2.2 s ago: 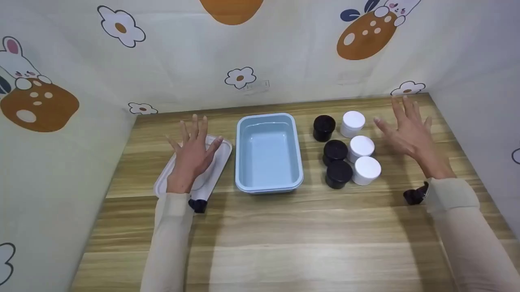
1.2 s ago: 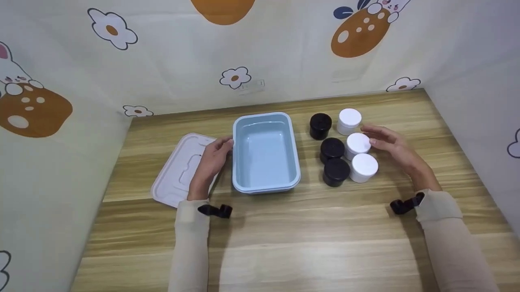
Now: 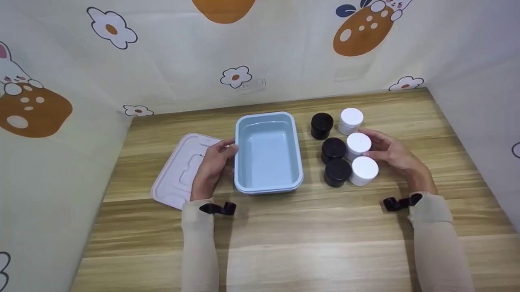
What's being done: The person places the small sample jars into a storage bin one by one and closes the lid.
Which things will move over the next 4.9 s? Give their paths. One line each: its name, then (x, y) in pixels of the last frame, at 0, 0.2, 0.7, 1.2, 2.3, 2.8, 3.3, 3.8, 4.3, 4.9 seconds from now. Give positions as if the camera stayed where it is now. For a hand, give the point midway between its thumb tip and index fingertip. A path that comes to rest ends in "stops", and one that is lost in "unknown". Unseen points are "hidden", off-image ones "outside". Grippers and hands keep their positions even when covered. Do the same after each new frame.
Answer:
white sample jar: (357, 147) (358, 146) (359, 139) (356, 131) (312, 119) (290, 112) (272, 109) (260, 124) (257, 130) (255, 133)
right hand: (359, 146) (359, 145) (360, 137) (355, 128) (309, 119) (287, 110) (268, 108) (256, 122) (253, 129) (251, 132)

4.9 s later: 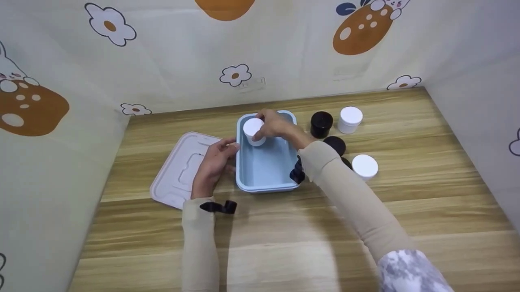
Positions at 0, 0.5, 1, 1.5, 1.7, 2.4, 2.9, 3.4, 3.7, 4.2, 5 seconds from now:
right hand: (251, 131) (252, 136) (252, 137) (252, 128) (254, 127) (282, 130) (311, 140) (343, 149) (355, 152) (362, 157) (359, 168)

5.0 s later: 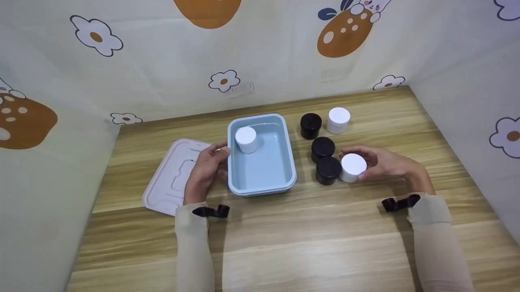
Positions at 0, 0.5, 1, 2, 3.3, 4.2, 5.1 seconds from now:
white sample jar: (353, 168) (353, 161) (353, 141) (314, 128) (267, 131) (250, 148) (246, 158)
right hand: (348, 167) (351, 161) (348, 140) (309, 125) (262, 130) (245, 150) (245, 161)

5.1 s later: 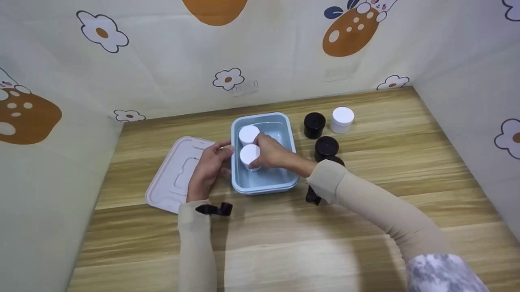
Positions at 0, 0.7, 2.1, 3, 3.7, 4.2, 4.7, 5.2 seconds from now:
right hand: (249, 159) (249, 156) (299, 123) (337, 111) (340, 115) stops

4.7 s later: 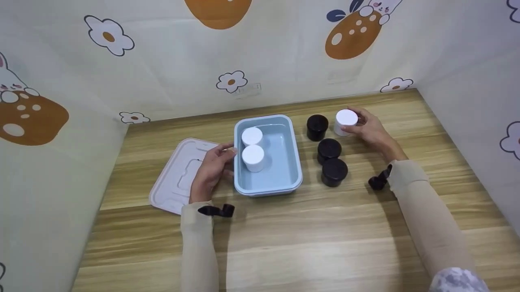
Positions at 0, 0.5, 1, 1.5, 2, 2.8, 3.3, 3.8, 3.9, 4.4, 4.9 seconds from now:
white sample jar: (345, 122) (347, 122) (349, 114) (344, 107) (332, 108) (308, 121) (287, 135) (273, 153) (271, 158) (260, 173) (256, 176)
right hand: (342, 120) (344, 120) (344, 111) (339, 105) (328, 106) (303, 121) (282, 135) (267, 154) (266, 160) (257, 176) (253, 179)

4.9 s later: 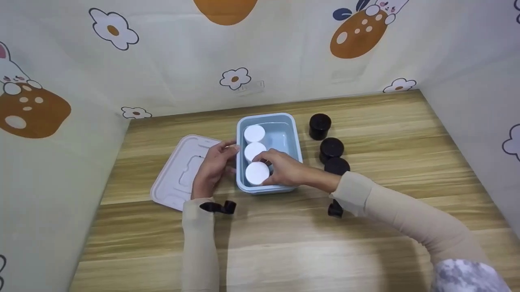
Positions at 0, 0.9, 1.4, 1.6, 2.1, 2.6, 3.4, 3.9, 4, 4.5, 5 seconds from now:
right hand: (255, 177) (254, 177) (262, 166) (271, 156) (299, 133) (316, 120) (317, 124) (316, 124) (316, 124) (319, 123) (318, 117)

